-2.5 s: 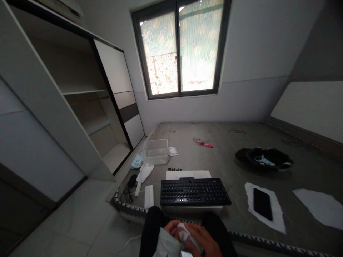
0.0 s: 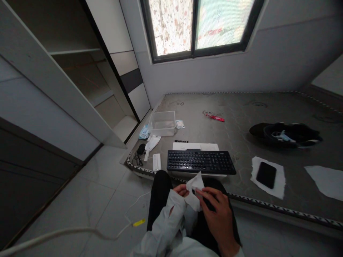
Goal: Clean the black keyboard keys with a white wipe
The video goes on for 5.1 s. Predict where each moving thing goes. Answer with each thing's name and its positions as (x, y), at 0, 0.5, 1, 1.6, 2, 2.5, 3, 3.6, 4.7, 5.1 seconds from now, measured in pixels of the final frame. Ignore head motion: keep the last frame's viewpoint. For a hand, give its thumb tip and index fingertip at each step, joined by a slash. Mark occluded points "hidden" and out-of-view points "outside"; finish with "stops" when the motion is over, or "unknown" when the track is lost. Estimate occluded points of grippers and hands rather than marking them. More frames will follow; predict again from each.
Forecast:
white wipe: (194, 191) (191, 198) (192, 196) (192, 198) (193, 197) (193, 198) (192, 197) (188, 196) (181, 192) (179, 191)
black keycap: (193, 191) (196, 195) (197, 195) (199, 196) (199, 191) (200, 192) (199, 192) (200, 186) hidden hidden
left hand: (191, 192)/(191, 189) (195, 198)/(193, 195) (196, 200)/(194, 194) (195, 196)/(194, 193) (194, 193)/(193, 193) (193, 193)/(192, 192) (191, 192)/(191, 191) (189, 193)/(187, 193) (180, 190)/(179, 192) (176, 189)/(177, 194)
right hand: (199, 198)/(196, 191) (196, 200)/(194, 193) (198, 200)/(196, 193) (197, 198)/(196, 193) (201, 195)/(198, 188) (199, 196)/(200, 191) (200, 196)/(200, 189) (202, 187)/(203, 185) (195, 168)/(198, 168) (188, 159)/(189, 160)

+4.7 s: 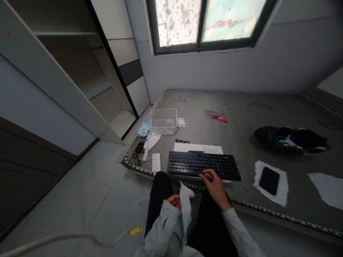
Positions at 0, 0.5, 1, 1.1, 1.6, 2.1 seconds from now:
white wipe: (185, 202) (181, 199) stops
left hand: (185, 200)/(182, 201) (179, 198)/(179, 201) stops
right hand: (200, 174)/(202, 173) (191, 162)/(192, 163) stops

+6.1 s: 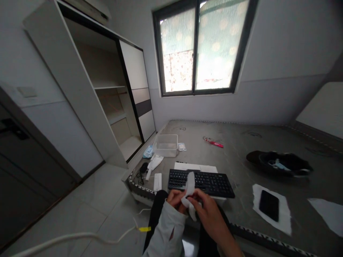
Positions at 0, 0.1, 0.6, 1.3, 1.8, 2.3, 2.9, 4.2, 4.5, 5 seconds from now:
white wipe: (189, 193) (191, 197) (202, 236) (206, 225) (208, 227) (202, 215) (201, 213) (196, 214) stops
left hand: (188, 200)/(188, 190) (189, 205)/(189, 195) (203, 232)/(200, 225) (206, 224)/(200, 222) (201, 218)/(197, 219) (199, 214)/(197, 214) (195, 203)/(195, 207) (195, 214)/(192, 211) (194, 211)/(191, 212) (194, 213)/(192, 215)
right hand: (187, 196)/(185, 196) (188, 201)/(186, 203) (204, 222)/(198, 210) (207, 222)/(203, 221) (204, 225)/(203, 226) (200, 212)/(198, 214) (201, 207)/(200, 202) (200, 213)/(198, 210) (198, 213)/(195, 208) (197, 211)/(196, 207)

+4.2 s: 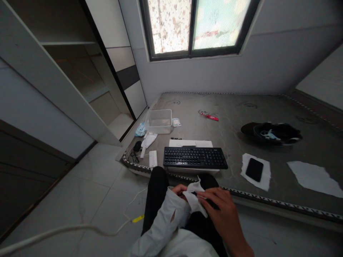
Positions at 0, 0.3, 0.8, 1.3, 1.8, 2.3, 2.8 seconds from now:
white wipe: (194, 197) (193, 200) (194, 197) (190, 199) (186, 200) (182, 197) (183, 196)
left hand: (193, 198)/(190, 194) (193, 196)/(189, 196) (192, 198)/(189, 198) (185, 192)/(182, 193) (181, 194)/(179, 195) (177, 191)/(175, 193) (178, 192)/(175, 193)
right hand: (198, 198)/(196, 194) (196, 198)/(193, 191) (196, 195)/(193, 189) (197, 175)/(198, 174) (186, 157)/(186, 158) (181, 155)/(183, 157) (181, 155)/(183, 157)

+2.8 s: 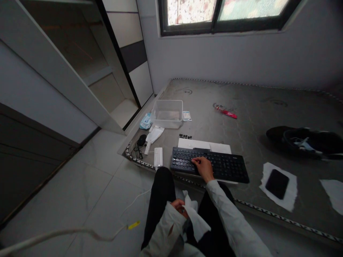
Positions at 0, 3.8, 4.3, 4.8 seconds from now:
white wipe: (195, 217) hidden hidden (204, 183)
black keycap: hidden hidden (197, 127) (211, 184)
right hand: (192, 160)/(194, 161) (190, 134)/(192, 133) (199, 127)/(200, 129) (216, 188)/(212, 188)

